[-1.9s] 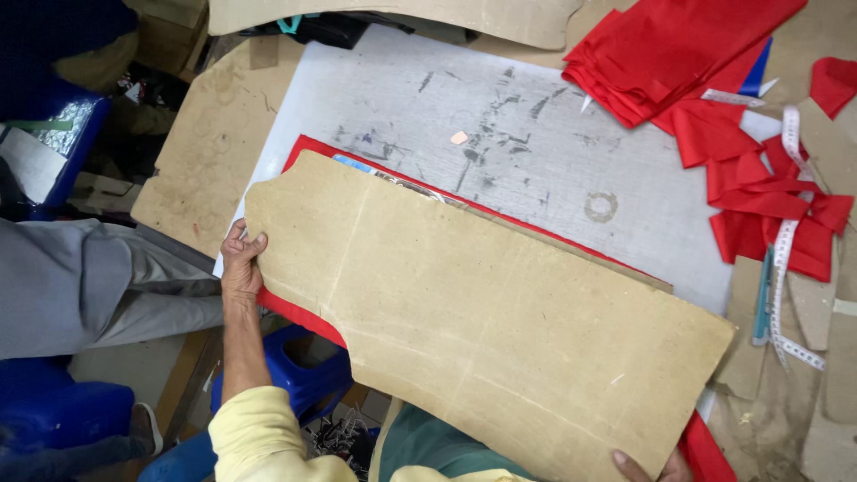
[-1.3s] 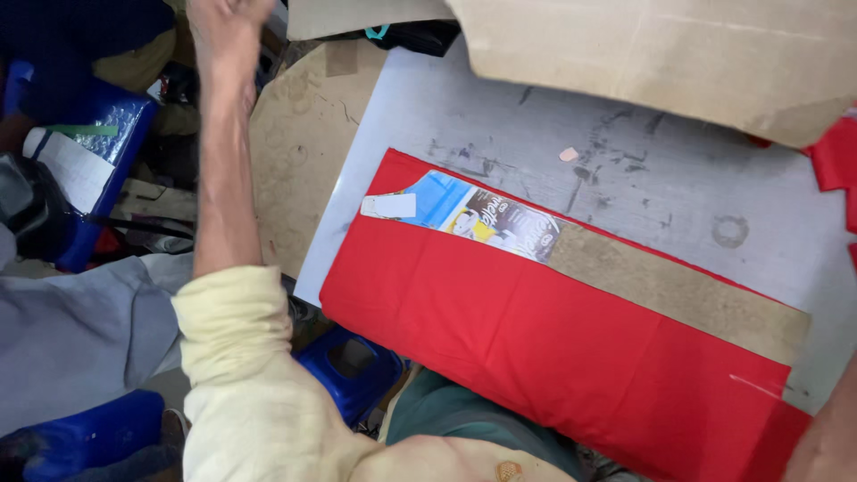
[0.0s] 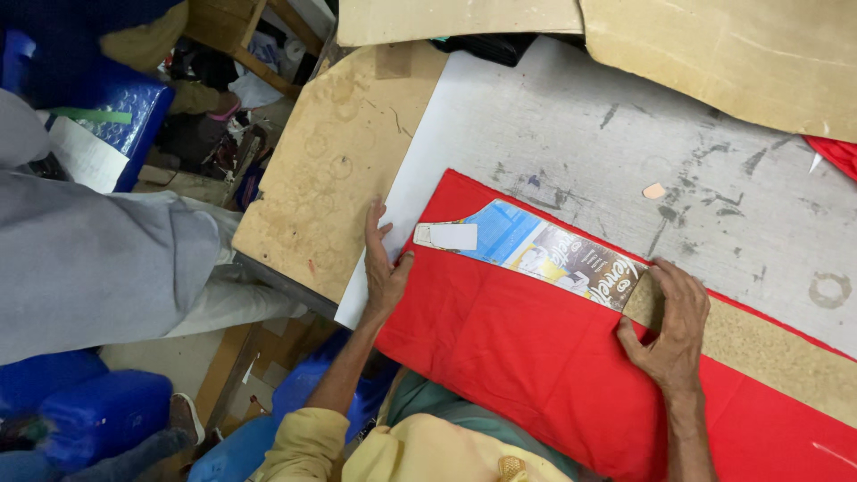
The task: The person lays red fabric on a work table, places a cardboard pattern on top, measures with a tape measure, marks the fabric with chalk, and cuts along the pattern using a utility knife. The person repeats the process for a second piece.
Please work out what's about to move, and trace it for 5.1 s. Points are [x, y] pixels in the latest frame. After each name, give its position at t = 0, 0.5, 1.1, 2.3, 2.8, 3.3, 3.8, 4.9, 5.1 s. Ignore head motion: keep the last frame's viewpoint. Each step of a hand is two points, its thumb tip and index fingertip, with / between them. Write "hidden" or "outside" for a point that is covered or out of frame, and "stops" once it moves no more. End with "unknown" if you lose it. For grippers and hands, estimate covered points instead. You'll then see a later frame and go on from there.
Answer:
narrow cardboard pattern with printed end: [635, 292] [642, 283] [618, 270] [630, 267] [611, 274] [608, 272] [630, 266] [665, 246] [664, 247]
teal utility knife: outside outside outside outside outside outside outside [559, 221] [490, 197]
left hand: [408, 251]/[373, 204] [424, 245]/[432, 225] [426, 247]/[435, 230] [659, 318]/[677, 273] [655, 325]/[686, 284] [649, 319]/[680, 283] [612, 304]/[605, 271] [495, 260]/[464, 235] [498, 259]/[465, 233]
right hand: [625, 316]/[653, 267] [641, 306]/[680, 259] [713, 339]/[736, 309] outside outside outside outside [463, 227]/[431, 210] [483, 233]/[447, 211]

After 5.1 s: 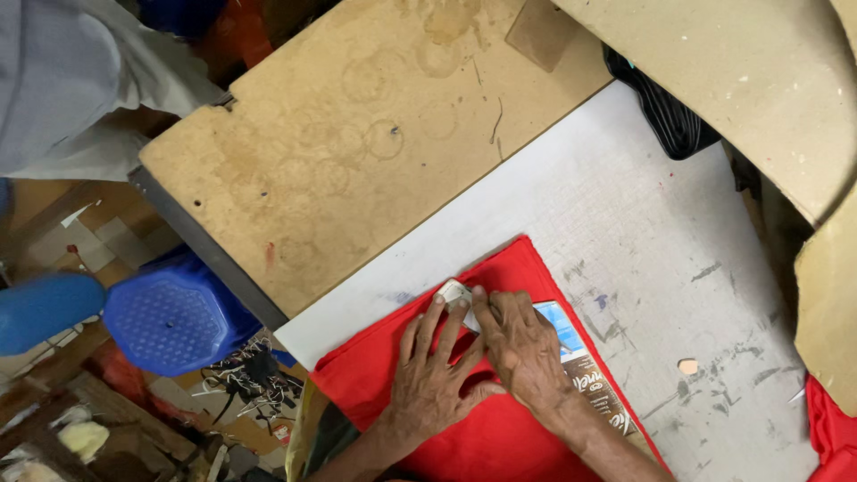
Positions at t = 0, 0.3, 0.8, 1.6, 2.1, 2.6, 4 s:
narrow cardboard pattern with printed end: [619, 431] [598, 426] [629, 453] [618, 471] [624, 473] outside outside
teal utility knife: [533, 307] [571, 314] [656, 338] hidden hidden outside outside
thin red fabric strip: hidden hidden hidden hidden hidden [581, 326] [592, 380]
left hand: [502, 390]/[483, 328] [505, 385]/[493, 322] [506, 364]/[499, 321] [519, 387]/[540, 360] [578, 365]/[571, 366] [576, 372]/[593, 363] [574, 347]/[584, 351]
right hand: [496, 330]/[479, 285] [541, 342]/[519, 304] [620, 335]/[595, 308] [575, 396]/[577, 358] [587, 426]/[594, 390] [590, 408]/[592, 383] outside/[648, 474]

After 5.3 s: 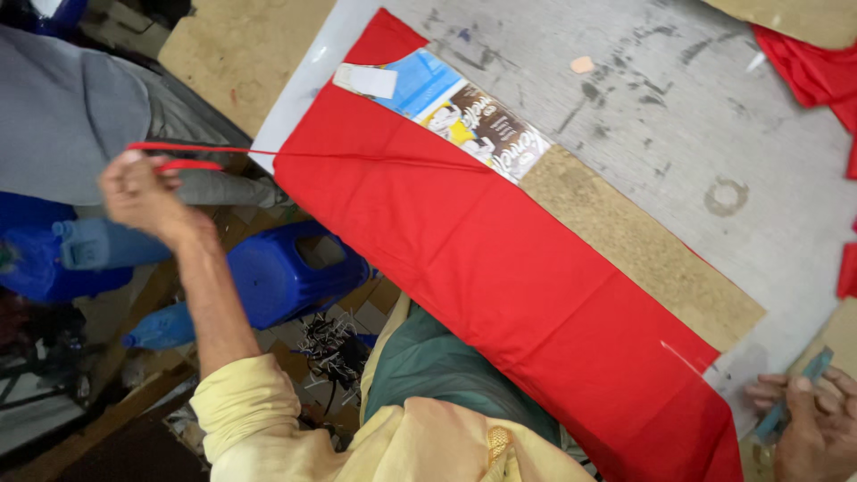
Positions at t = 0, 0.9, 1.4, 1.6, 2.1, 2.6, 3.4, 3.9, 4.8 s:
narrow cardboard pattern with printed end: [538, 163] [465, 127] [455, 110] [451, 108] [434, 120] [429, 180] [421, 168] [451, 144] [510, 137]
teal utility knife: [793, 395] [509, 147] [343, 2] outside [384, 18] [346, 106] [426, 130] [419, 104] hidden
left hand: [142, 157]/[132, 155] [374, 110]/[345, 75] [377, 103]/[353, 71] [376, 103]/[355, 73] [325, 119]/[309, 83] [340, 141]/[336, 110] [329, 127]/[331, 103] [373, 141]/[371, 98] [454, 169]/[466, 129]
right hand: [793, 379]/[806, 374] [370, 12]/[328, 14] [354, 63]/[325, 61] [362, 53]/[335, 54] [390, 26]/[390, 6] [346, 131]/[332, 118] [438, 156]/[405, 139] [425, 128]/[411, 121] [573, 219]/[558, 200]

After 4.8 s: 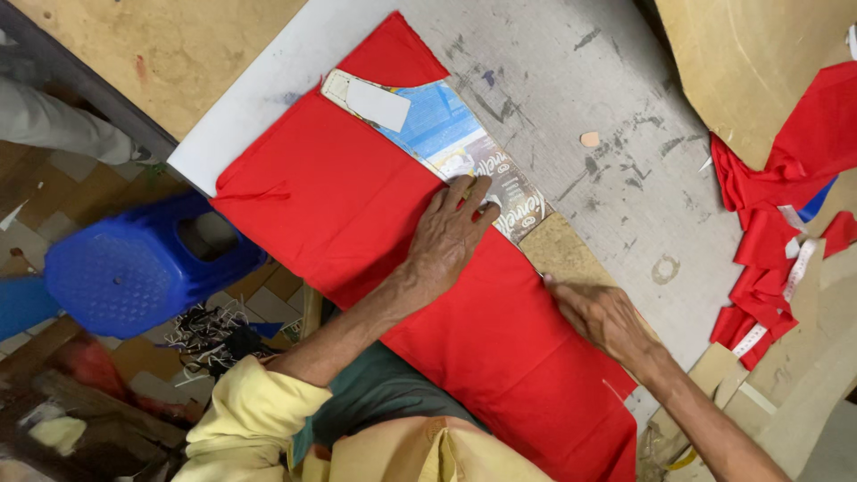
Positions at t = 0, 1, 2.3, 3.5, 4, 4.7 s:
narrow cardboard pattern with printed end: [536, 230] [515, 231] [445, 166] [554, 36] stops
long shaped red fabric piece: hidden hidden [532, 268] [474, 186] [446, 163] [565, 262]
small triangular red fabric scrap: hidden hidden [381, 46] [381, 46] [381, 46] [476, 156]
left hand: [466, 237]/[489, 207] [519, 319]/[549, 282] [401, 195]/[461, 136] [342, 78]/[359, 68] [337, 66]/[332, 8] [349, 78]/[350, 24]
right hand: [561, 299]/[550, 279] [655, 447]/[648, 419] [640, 380]/[655, 379] [528, 253]/[575, 225] [522, 234]/[557, 254] [651, 343]/[675, 346]

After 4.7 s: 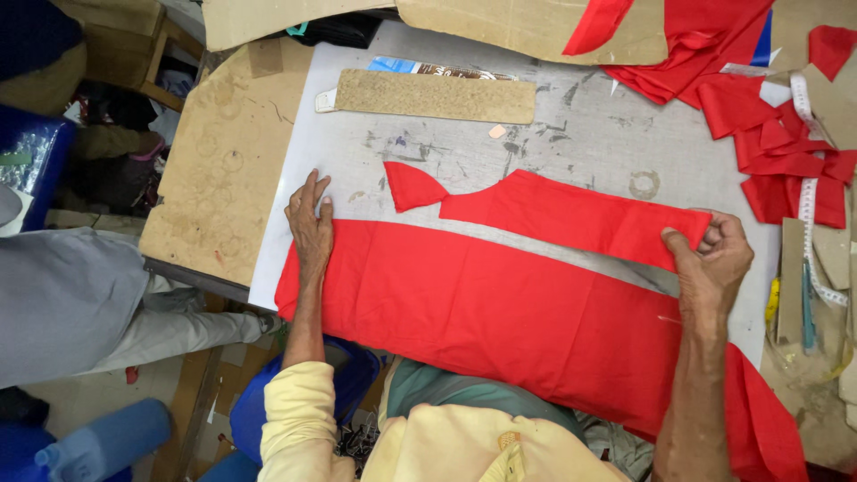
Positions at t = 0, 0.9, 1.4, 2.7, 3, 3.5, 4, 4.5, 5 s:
narrow cardboard pattern with printed end: [428, 94] [428, 94] [428, 94] [444, 79] [445, 76] outside outside stops
long shaped red fabric piece: [576, 217] [532, 202] [671, 208] [735, 27] stops
small triangular red fabric scrap: [411, 186] [430, 187] [424, 194] hidden hidden hidden hidden hidden hidden
left hand: [329, 197]/[315, 172] [420, 165]/[418, 170] [426, 172]/[422, 157] [430, 115]/[431, 38] [424, 107]/[422, 56] [402, 37]/[384, 11] [380, 171]/[371, 159] [330, 218]/[303, 203] [292, 248]/[295, 234]
right hand: [664, 226]/[688, 214] [556, 218]/[559, 209] [723, 212]/[726, 197] [750, 344]/[781, 337] [743, 371]/[768, 374] [705, 345]/[721, 353] [763, 372]/[775, 360] [718, 374]/[733, 366] [759, 431]/[754, 421]

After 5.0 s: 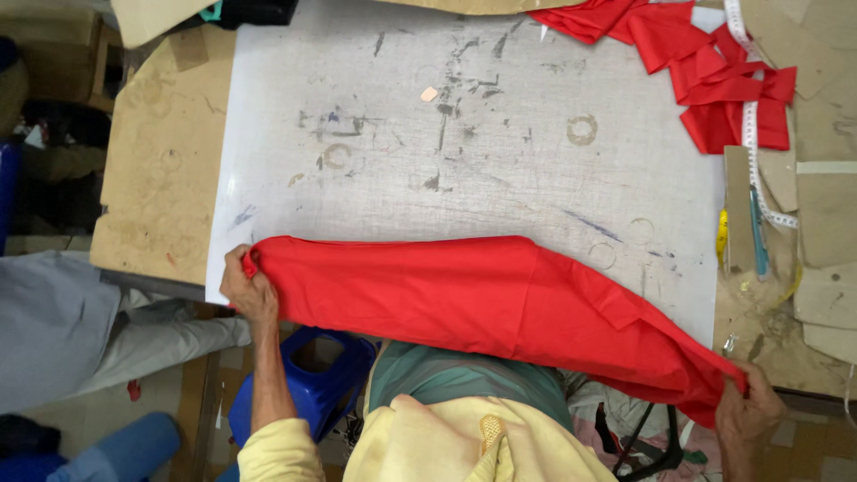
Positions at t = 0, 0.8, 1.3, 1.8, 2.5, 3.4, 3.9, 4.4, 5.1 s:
large red fabric: [482, 301] [533, 289] [485, 271] [484, 257] [503, 276] [546, 361] [313, 388] [383, 223] [365, 225]
left hand: [244, 260]/[245, 246] [385, 194]/[345, 165] [663, 345]/[677, 292] [277, 204]/[241, 191] [338, 177]/[310, 149] [508, 320]/[508, 316] [48, 269]/[46, 265] unknown
right hand: [734, 379]/[729, 369] [743, 275]/[761, 287] unknown

